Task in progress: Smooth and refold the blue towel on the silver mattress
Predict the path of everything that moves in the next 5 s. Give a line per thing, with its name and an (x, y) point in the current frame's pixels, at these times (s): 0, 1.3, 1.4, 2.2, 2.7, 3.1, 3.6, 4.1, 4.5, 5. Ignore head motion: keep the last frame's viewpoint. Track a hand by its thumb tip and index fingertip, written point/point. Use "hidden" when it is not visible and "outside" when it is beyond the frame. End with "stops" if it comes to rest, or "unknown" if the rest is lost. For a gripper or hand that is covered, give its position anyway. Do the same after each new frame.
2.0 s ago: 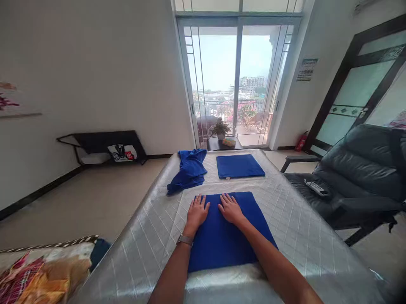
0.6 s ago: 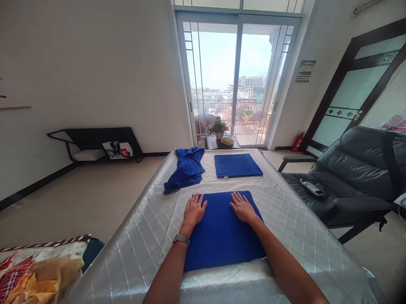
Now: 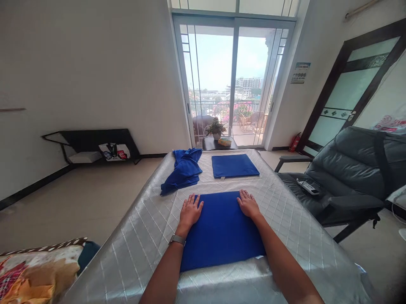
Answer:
left hand: (202, 203)/(199, 195) (237, 201)/(231, 193) (230, 201)/(224, 193) (200, 201)/(195, 194) stops

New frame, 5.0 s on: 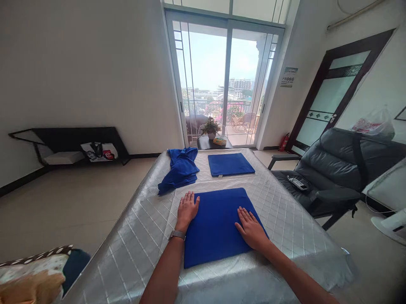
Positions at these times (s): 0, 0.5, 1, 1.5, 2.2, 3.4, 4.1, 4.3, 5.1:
right hand: (235, 223)/(237, 210) (250, 219)/(252, 209) (205, 206)/(206, 197) (231, 197)/(232, 189) (229, 201)/(230, 192) (209, 190)/(210, 182) (225, 196)/(227, 189) (232, 194)/(235, 187) (212, 197)/(213, 190)

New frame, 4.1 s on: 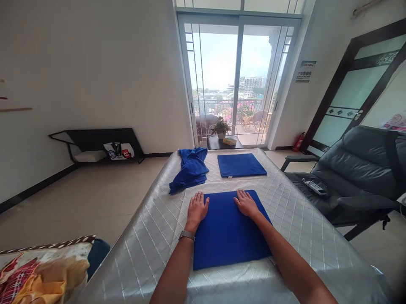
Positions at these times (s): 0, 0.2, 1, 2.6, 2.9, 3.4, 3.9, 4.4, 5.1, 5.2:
right hand: (235, 198)/(237, 190) (243, 196)/(246, 189) (222, 199)/(223, 191) (208, 211)/(211, 200) (220, 209)/(223, 199) (251, 205)/(255, 196) (216, 216)/(219, 204) (235, 215)/(239, 204) (248, 214)/(252, 204) (248, 214)/(251, 204)

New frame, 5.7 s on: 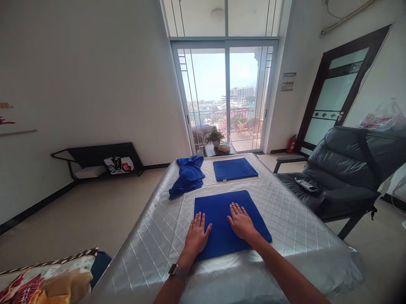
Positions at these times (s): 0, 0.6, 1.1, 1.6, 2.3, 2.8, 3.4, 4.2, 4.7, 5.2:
left hand: (211, 225)/(204, 214) (210, 225)/(204, 214) (211, 231)/(204, 218) (213, 240)/(207, 224) stops
right hand: (228, 216)/(230, 205) (235, 218)/(238, 207) (245, 217)/(248, 207) (236, 223)/(237, 212) (242, 230)/(246, 217) (246, 231)/(249, 218) (247, 233)/(249, 220) (229, 219)/(228, 210) (240, 227)/(243, 214) (247, 226)/(250, 213)

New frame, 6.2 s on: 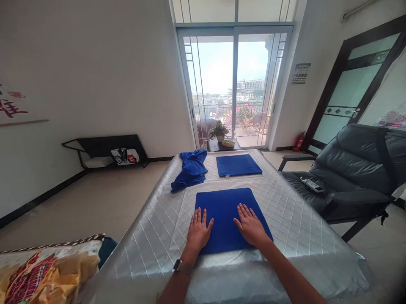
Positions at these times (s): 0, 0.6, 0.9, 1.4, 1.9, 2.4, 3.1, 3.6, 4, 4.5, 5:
left hand: (213, 220)/(205, 209) (211, 219)/(202, 210) (208, 218)/(198, 210) (217, 209)/(208, 201) (209, 204)/(201, 197) unknown
right hand: (234, 219)/(237, 207) (230, 212)/(233, 202) (242, 210)/(245, 200) unknown

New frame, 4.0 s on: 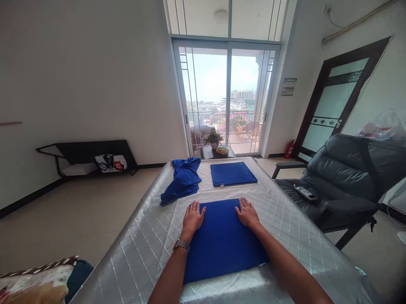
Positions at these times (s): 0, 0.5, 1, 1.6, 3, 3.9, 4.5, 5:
right hand: (236, 207)/(241, 199) (208, 211)/(211, 203) (221, 209)/(223, 201) (235, 204)/(238, 196) (221, 206)/(223, 199) (241, 203)/(244, 196) (221, 223)/(225, 211) (243, 219)/(247, 209)

